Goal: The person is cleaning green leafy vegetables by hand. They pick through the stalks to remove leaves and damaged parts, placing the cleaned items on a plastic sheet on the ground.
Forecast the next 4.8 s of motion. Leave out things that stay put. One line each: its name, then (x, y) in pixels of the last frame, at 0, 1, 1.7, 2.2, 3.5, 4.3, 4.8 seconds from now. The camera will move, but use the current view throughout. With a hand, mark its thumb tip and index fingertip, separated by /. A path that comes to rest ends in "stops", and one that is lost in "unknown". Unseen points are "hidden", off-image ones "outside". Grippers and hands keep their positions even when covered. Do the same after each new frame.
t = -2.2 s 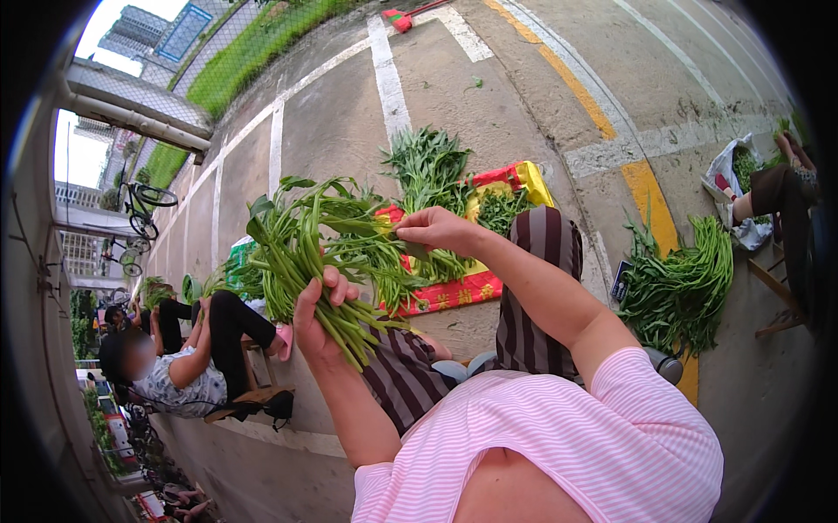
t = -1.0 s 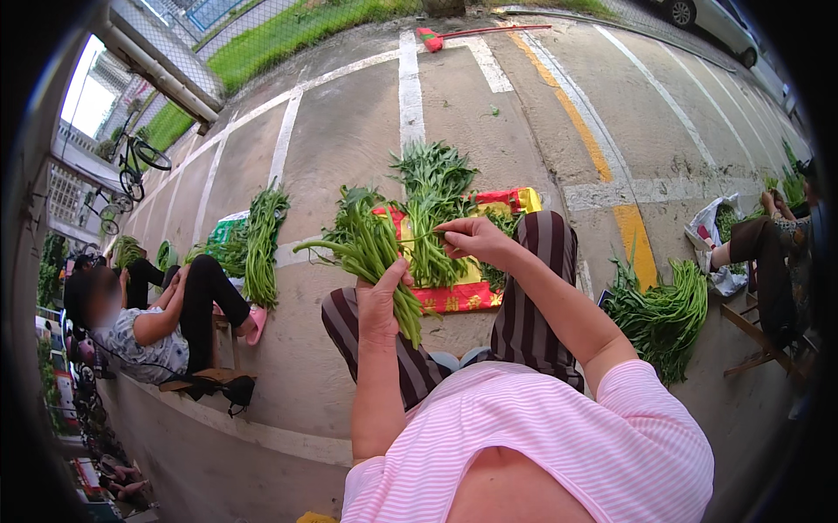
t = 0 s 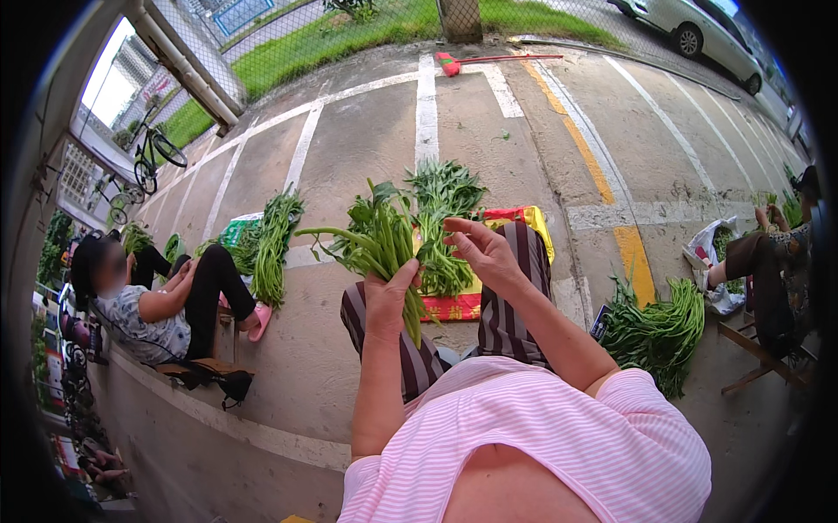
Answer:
bunch of water spinach: (386, 245) (406, 240) (406, 232) (408, 232) (395, 252) (420, 254) (417, 250)
left hand: (414, 263)/(411, 252) (423, 256)/(420, 246) (426, 245)/(422, 232) (426, 250)/(425, 242) (408, 277)/(397, 258) (414, 279)/(407, 266) (404, 273)/(396, 256)
right hand: (457, 238)/(448, 223) (454, 253)/(453, 250) (511, 231)/(511, 225) (479, 229)/(474, 228) (447, 246)/(446, 233) (459, 229)/(459, 229) (487, 205)/(486, 201)

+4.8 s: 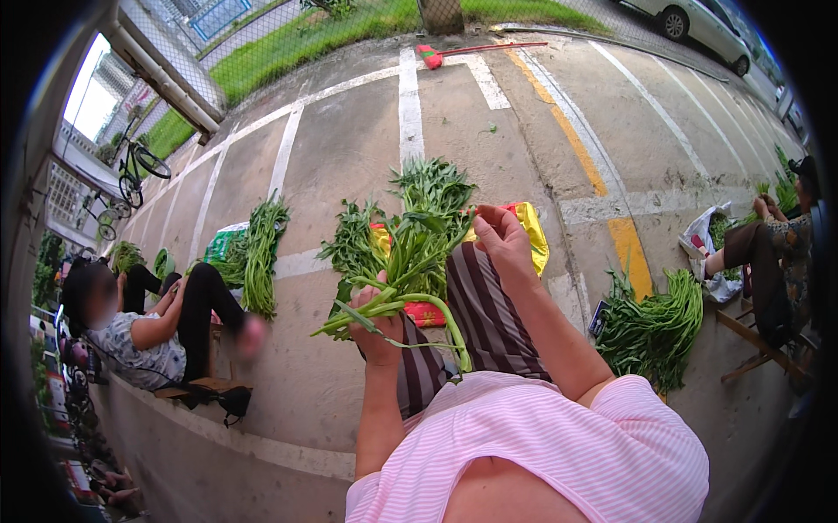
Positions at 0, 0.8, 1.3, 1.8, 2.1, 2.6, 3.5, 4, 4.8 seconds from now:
bunch of water spinach: (406, 268) (416, 273) (416, 280) (370, 265) (376, 270) (427, 281) (437, 277) (450, 260) (434, 323)
left hand: (393, 293)/(384, 276) (401, 291)/(394, 275) (410, 294)/(404, 277) (387, 271)/(393, 265) (395, 280)/(398, 271) (447, 332)/(448, 318) (455, 321)/(456, 308) (452, 322)/(458, 300) (373, 362)/(381, 350)
right hand: (478, 218)/(477, 212) (458, 248)/(459, 242) (471, 230)/(470, 230) (515, 220)/(517, 221) (487, 236)/(485, 236) (455, 246)/(415, 259) (477, 241)/(451, 242) (519, 213)/(482, 210) (514, 235)/(500, 240)

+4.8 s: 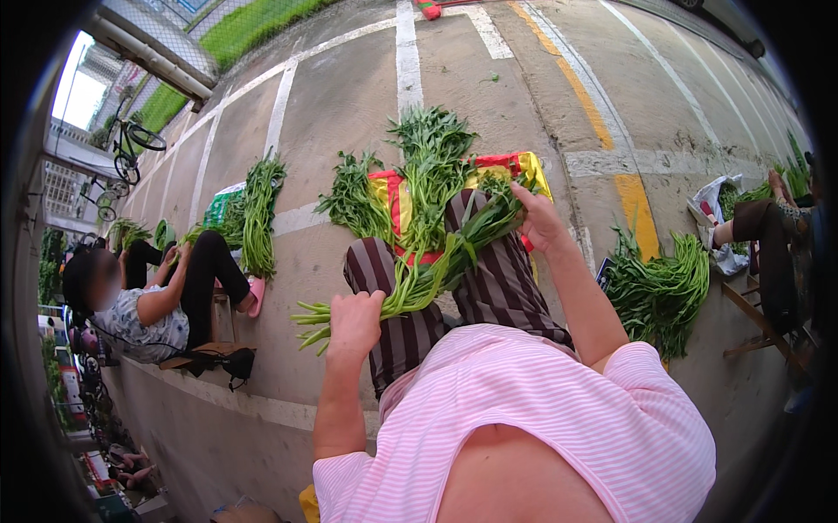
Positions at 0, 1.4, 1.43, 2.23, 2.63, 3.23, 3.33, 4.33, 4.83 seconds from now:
bunch of water spinach: (432, 275) (357, 321) (357, 321) (352, 321) (349, 320) (340, 323) (340, 320) (373, 207) (368, 232)
left hand: (371, 316)/(378, 304) (363, 369)/(359, 355) (363, 369)/(359, 356) (364, 381)/(361, 360) (363, 387)/(358, 368) (359, 387)/(355, 369) (356, 388)/(353, 370) (391, 205)/(394, 196) (385, 223)/(390, 212)
right hand: (516, 184)/(503, 189) (404, 298)/(401, 297) (403, 298)/(400, 297) (404, 267)/(399, 250) (406, 266)/(405, 273) (414, 248)/(417, 249) (414, 249)/(418, 250) (397, 226)/(400, 195) (395, 236)/(398, 223)

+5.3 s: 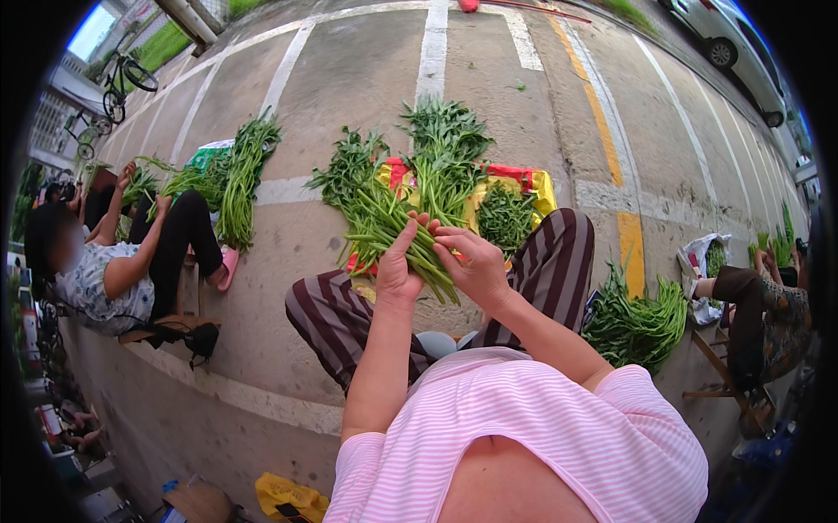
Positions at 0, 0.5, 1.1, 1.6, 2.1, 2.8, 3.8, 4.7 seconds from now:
bunch of water spinach: (390, 233) (399, 218) (427, 66) (440, 170) stops
bunch of water spinach: (351, 173) (351, 173) (351, 173) (351, 173) (351, 173) (351, 173) (352, 191) (347, 188)
left hand: (410, 223)/(412, 214) (395, 209)/(420, 205) (355, 174)/(368, 173) (356, 180)/(363, 172) (348, 181)/(356, 175) (336, 228)/(319, 228) (381, 241)/(353, 235) (351, 227)/(354, 226)
right hand: (440, 248)/(443, 242) (409, 255)/(428, 210) (439, 80)/(437, 89) (428, 204)/(448, 194) (424, 210)/(453, 198) (413, 225)/(418, 224) (375, 225)/(391, 216) (366, 215)/(365, 222)

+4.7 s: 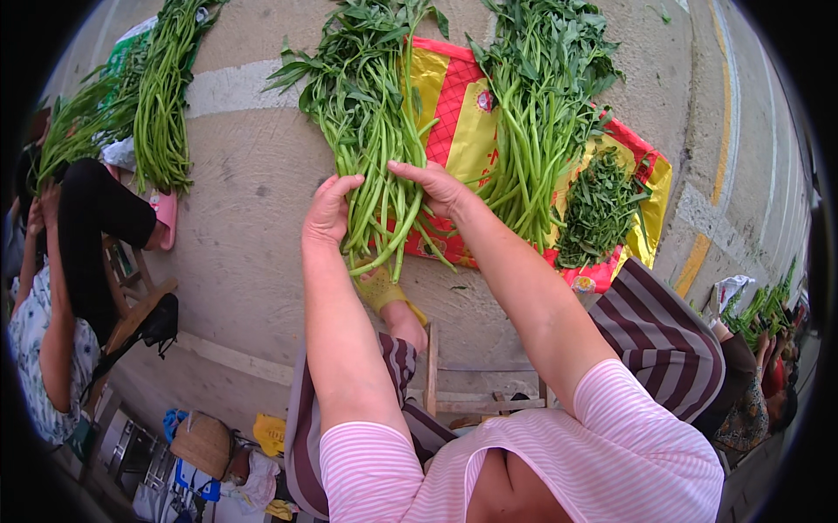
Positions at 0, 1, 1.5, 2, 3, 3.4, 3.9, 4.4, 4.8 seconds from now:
bunch of water spinach: (363, 131) (349, 124) (242, 131) (249, 91) (612, 471) outside outside outside outside
small bunch of water spinach: (395, 131) (400, 125) (431, 92) (427, 115) (513, 94) (513, 94) (513, 94) hidden hidden
left hand: (359, 177)/(364, 169) (372, 183)/(364, 181) (275, 137)/(267, 145) (262, 75)/(266, 74) (556, 296)/(571, 241) (574, 518)/(607, 492) outside outside/(575, 511) (582, 514)/(597, 503)
right hand: (393, 163)/(386, 165) (388, 181)/(388, 178) (401, 129)/(396, 130) (381, 162)/(379, 166) (443, 334)/(435, 325) (465, 411)/(455, 401) (446, 422)/(428, 408) (529, 451)/(520, 436) outside/(636, 521)

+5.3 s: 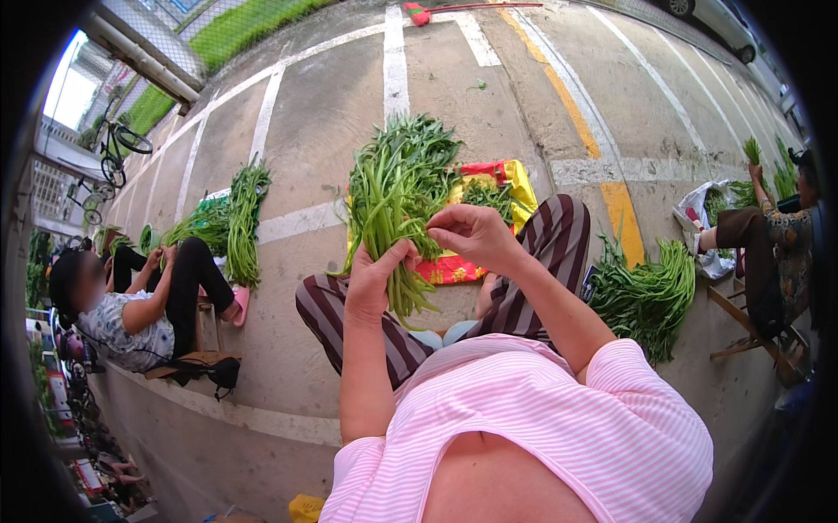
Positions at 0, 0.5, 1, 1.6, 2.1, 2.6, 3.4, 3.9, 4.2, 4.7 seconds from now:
bunch of water spinach: (386, 222) (385, 227) (380, 223) (335, 226) (359, 224) (339, 222) (318, 225) (324, 219) stops
left hand: (405, 242)/(406, 226) (410, 249)/(407, 229) (396, 248)/(398, 231) (323, 238)/(349, 218) (347, 231)/(373, 216) (359, 235)/(364, 232) (345, 235)/(341, 219) (343, 240)/(340, 218) (357, 243)/(354, 219) (355, 237)/(351, 217)
right hand: (434, 233)/(432, 228) (435, 233)/(437, 225) (445, 203)/(440, 202) (465, 170)/(470, 160) (396, 237)/(384, 221) (419, 245)/(415, 241) (423, 247)/(414, 246) (417, 239)/(415, 240) (420, 223)/(419, 227) (433, 202)/(430, 205)

